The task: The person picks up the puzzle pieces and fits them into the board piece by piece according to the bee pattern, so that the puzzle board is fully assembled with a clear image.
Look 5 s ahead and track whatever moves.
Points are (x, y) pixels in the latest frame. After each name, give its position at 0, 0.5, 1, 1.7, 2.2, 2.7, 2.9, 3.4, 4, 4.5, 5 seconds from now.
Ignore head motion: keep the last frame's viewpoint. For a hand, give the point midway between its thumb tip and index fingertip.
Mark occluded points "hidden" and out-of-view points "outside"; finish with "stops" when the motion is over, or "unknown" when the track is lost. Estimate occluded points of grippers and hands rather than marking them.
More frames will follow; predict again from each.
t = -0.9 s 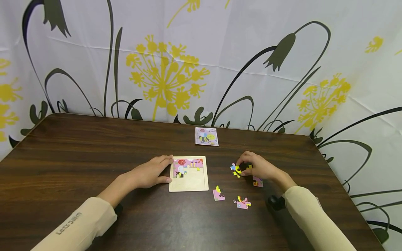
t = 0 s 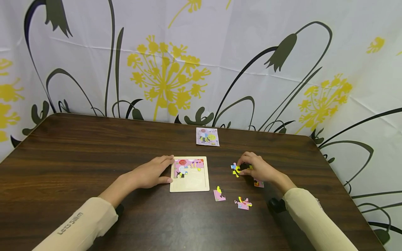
blue and yellow bee body puzzle piece: (237, 169) (237, 169) (237, 168) (229, 165) (212, 165) (196, 169) (192, 171) (190, 173) stops
right hand: (230, 170) (230, 169) (230, 169) (223, 165) (207, 165) (192, 169) (188, 172) (186, 173) stops

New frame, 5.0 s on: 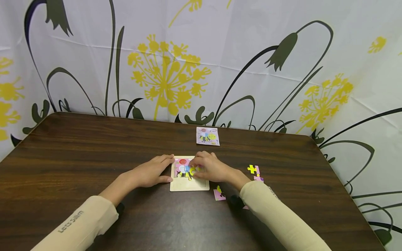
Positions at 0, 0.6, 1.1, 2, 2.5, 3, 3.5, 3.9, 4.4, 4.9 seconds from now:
right hand: (184, 171) (184, 172) (184, 173) (212, 164) (240, 166) (249, 169) stops

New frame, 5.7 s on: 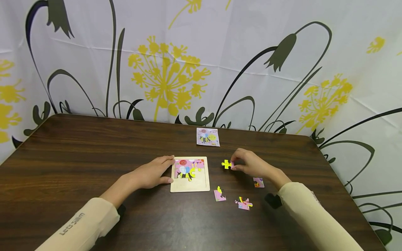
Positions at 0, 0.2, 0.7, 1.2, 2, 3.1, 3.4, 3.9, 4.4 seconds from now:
yellow and pink bee head puzzle piece: (228, 165) (221, 166) (204, 169) (199, 171) stops
right hand: (223, 166) (216, 166) (200, 170) (195, 172) (194, 172) (193, 172) (200, 173) (211, 183) (214, 193)

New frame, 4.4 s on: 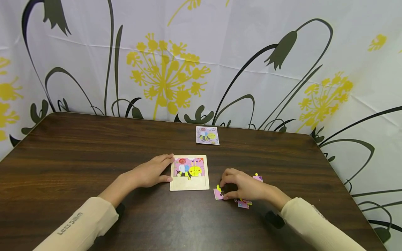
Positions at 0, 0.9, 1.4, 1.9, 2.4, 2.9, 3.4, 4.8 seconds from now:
pink corner puzzle piece with bee tail: (219, 194) (219, 194) (219, 193) (220, 193) (218, 186) (206, 181) (191, 179) (179, 181)

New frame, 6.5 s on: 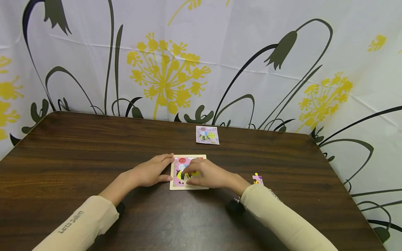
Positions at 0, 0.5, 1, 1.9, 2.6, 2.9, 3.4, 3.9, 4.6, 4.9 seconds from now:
pink edge puzzle piece with bee legs: (243, 201) (243, 201) (243, 201) (242, 201) (243, 200) (242, 199) (240, 195) (234, 190) (221, 183) (212, 180)
right hand: (178, 178) (200, 177) (224, 187) (236, 201) (237, 198) (237, 198) (235, 194) (229, 189) (216, 182) (207, 179)

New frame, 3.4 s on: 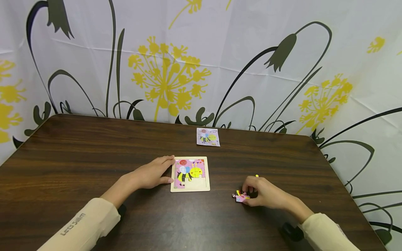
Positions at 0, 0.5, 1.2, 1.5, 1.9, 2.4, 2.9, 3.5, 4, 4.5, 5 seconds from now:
pink edge puzzle piece with bee legs: (241, 197) (235, 191) (222, 184) (213, 181) (201, 180) (191, 181) stops
right hand: (235, 195) (230, 190) (217, 183) (208, 180) (196, 179) (186, 181) stops

